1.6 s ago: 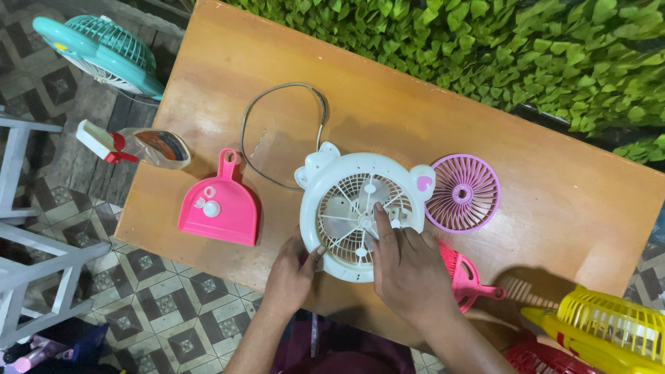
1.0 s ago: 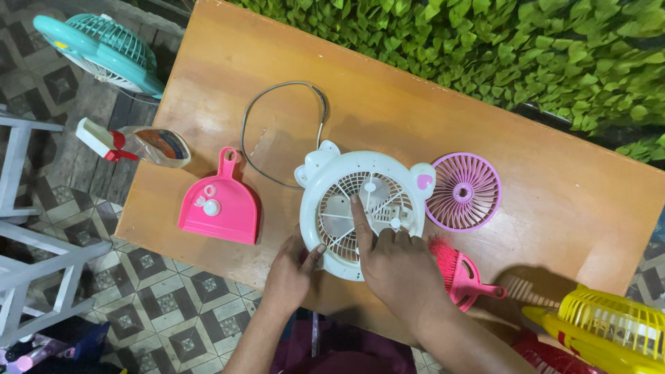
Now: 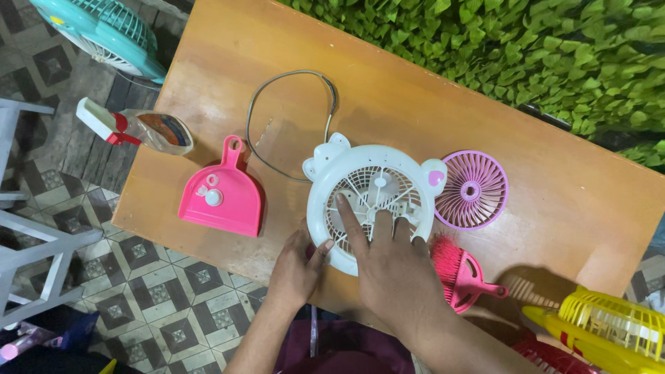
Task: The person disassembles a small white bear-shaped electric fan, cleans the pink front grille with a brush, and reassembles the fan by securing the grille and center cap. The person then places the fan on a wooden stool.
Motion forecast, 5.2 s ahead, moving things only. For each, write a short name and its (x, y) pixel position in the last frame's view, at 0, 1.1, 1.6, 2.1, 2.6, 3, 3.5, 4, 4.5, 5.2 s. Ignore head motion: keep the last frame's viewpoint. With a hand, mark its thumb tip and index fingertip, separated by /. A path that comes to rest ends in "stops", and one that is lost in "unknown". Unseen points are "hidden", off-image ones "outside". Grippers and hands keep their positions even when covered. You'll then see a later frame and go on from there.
yellow and black screwdriver: hidden hidden (471, 310) (401, 292) (408, 280) stops
left hand: (330, 244)/(318, 230) (332, 245)/(312, 221) (294, 271)/(286, 246) (284, 284)/(276, 254) (290, 275)/(276, 242) (284, 274)/(272, 242) (197, 206)/(194, 176) (206, 197)/(204, 185) (217, 215)/(198, 188) (276, 291)/(275, 266)
right hand: (366, 253)/(348, 193) (381, 230)/(421, 196) (474, 317)/(495, 304) (399, 284)/(413, 279) (377, 291)/(385, 284) (370, 289)/(377, 281) (373, 287)/(380, 276) (375, 286)/(381, 275) (375, 288)/(381, 277) (449, 223)/(527, 203)

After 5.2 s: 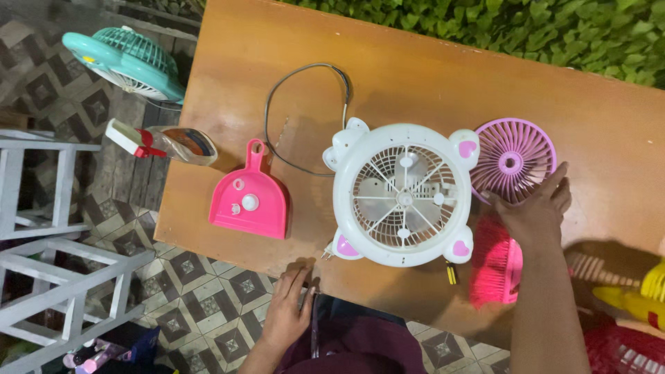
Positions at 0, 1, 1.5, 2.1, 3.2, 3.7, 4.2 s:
pink round fan grille: (510, 162) (389, 269) (324, 263) (303, 285) (238, 359) (232, 360) (222, 359)
pink hand brush: (499, 267) (499, 267) (488, 257) (531, 293) outside outside outside
left hand: (311, 290)/(307, 265) (351, 272)/(360, 256) (280, 279)/(286, 256) (236, 302)/(267, 275) outside outside outside
right hand: (485, 197)/(572, 162) (478, 279)/(502, 247) (503, 271)/(535, 242) (554, 326)/(573, 314) outside outside outside

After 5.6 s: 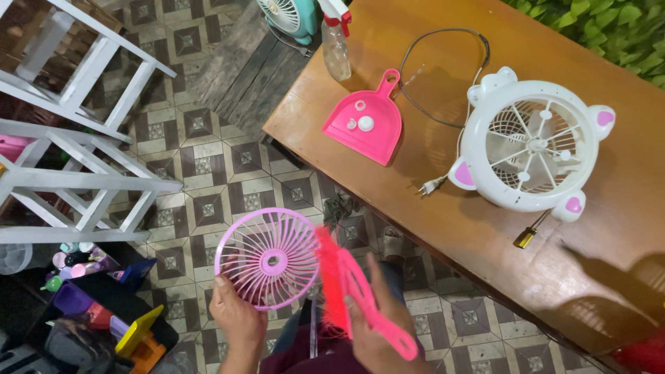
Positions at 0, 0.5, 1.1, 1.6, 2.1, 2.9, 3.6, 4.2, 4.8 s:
pink round fan grille: (270, 259) (298, 266) (293, 273) (307, 291) (306, 292) (285, 278) (271, 287) (261, 287) (256, 283)
pink hand brush: (349, 288) (329, 290) (394, 258) (354, 264) (347, 279) (277, 320) (309, 319) (323, 298) (319, 312)
left hand: (218, 276)/(239, 257) (250, 281)/(269, 267) (265, 289)/(271, 282) (324, 326)/(325, 311) (264, 293)/(275, 271) (240, 304)/(258, 289) (237, 313)/(252, 294) (225, 315)/(240, 295) (222, 314)/(234, 292)
right hand: (344, 305)/(360, 261) (329, 293)/(340, 251) (409, 254)/(399, 239) (364, 264)/(364, 244) (352, 285)/(354, 265) (283, 335)/(273, 304) (315, 314)/(315, 294) (319, 308)/(319, 274) (320, 319)/(329, 276)

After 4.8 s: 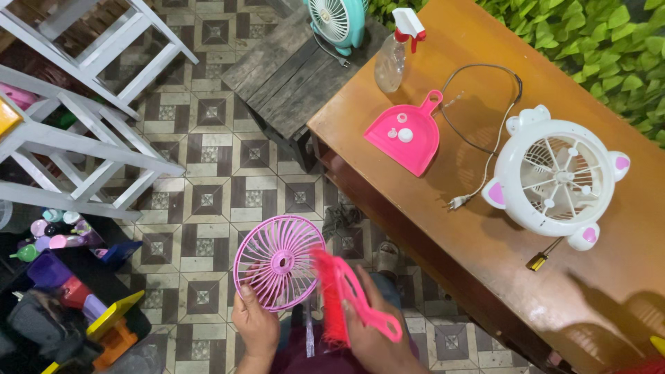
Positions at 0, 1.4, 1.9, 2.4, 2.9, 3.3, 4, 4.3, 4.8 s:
pink round fan grille: (281, 263) (296, 271) (296, 275) (290, 274) (294, 271) (314, 275) (326, 284) (342, 286) (377, 270)
pink hand brush: (345, 297) (314, 296) (342, 285) (341, 300) (327, 306) (319, 294) (436, 326) (602, 339) (585, 310)
left hand: (245, 287)/(257, 269) (255, 287)/(271, 271) (258, 289)/(271, 277) (253, 290)/(265, 277) (256, 292)/(267, 276) (268, 292)/(287, 279) (288, 277)/(303, 271) (316, 262)/(324, 257) (361, 241)/(364, 235)
right hand: (347, 304)/(358, 265) (320, 313)/(327, 266) (348, 302)/(349, 268) (347, 303)/(354, 265) (339, 322)/(345, 285) (329, 330)/(333, 289) (443, 334)/(458, 304) (574, 350)/(619, 349) (556, 327)/(594, 315)

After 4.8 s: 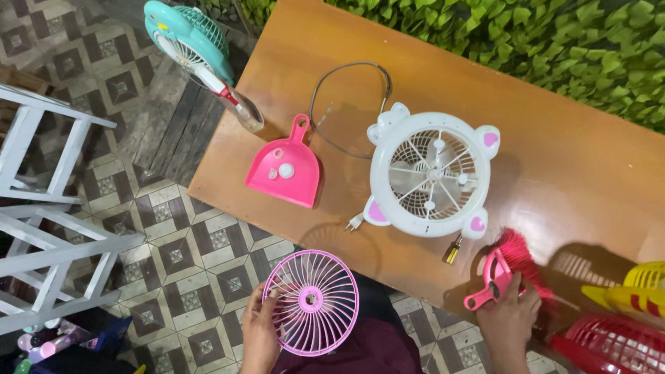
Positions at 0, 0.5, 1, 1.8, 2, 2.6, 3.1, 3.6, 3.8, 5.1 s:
pink round fan grille: (311, 301) (363, 292) (419, 225) (413, 195) (414, 197) (417, 194) stops
pink hand brush: (507, 272) (497, 282) stops
small translucent ring nut: (279, 153) (279, 153) (279, 153) (279, 153) (279, 153) (279, 153) (279, 153) (279, 153) (279, 153) (424, 217)
left hand: (273, 293)/(279, 281) (330, 271)/(328, 247) (364, 239)/(365, 226) (386, 209)/(373, 175) (386, 212)/(376, 179) (399, 211)/(379, 174) (346, 199)/(328, 177) (266, 176)/(255, 160) (267, 171)/(264, 152) (419, 237)/(418, 208)
right hand: (488, 294)/(517, 273) (425, 311)/(424, 285) (450, 242)/(462, 219) (445, 200)/(473, 166) (449, 200)/(472, 170) (440, 201)/(464, 170) (447, 219)/(466, 192) (459, 260)/(468, 239) (458, 263)/(467, 243) (425, 233)/(433, 213)

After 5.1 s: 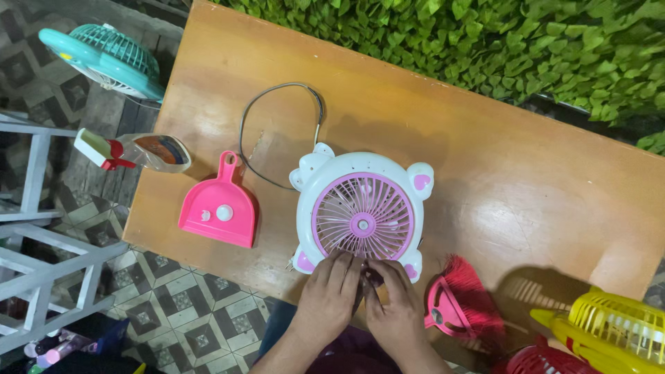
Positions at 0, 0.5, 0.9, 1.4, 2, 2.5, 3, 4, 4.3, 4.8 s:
small translucent ring nut: (365, 265) (368, 259) (363, 225) (361, 227) (363, 224) stops
left hand: (360, 287)/(356, 258) (366, 283)/(359, 255) (363, 256)/(346, 216) (362, 257)/(347, 218) (362, 256)/(346, 218) (361, 257)/(348, 219) (361, 258)/(348, 219) (354, 262)/(343, 226) (292, 265)/(282, 244) (205, 225)/(189, 214)
right hand: (367, 282)/(373, 262) (372, 265)/(376, 253) (369, 230)/(369, 219) (366, 237)/(368, 221) (375, 242)/(366, 221) (370, 250)/(361, 226) (363, 234)/(366, 230) (361, 250)/(382, 227) (394, 293)/(408, 280) (389, 300)/(397, 292)

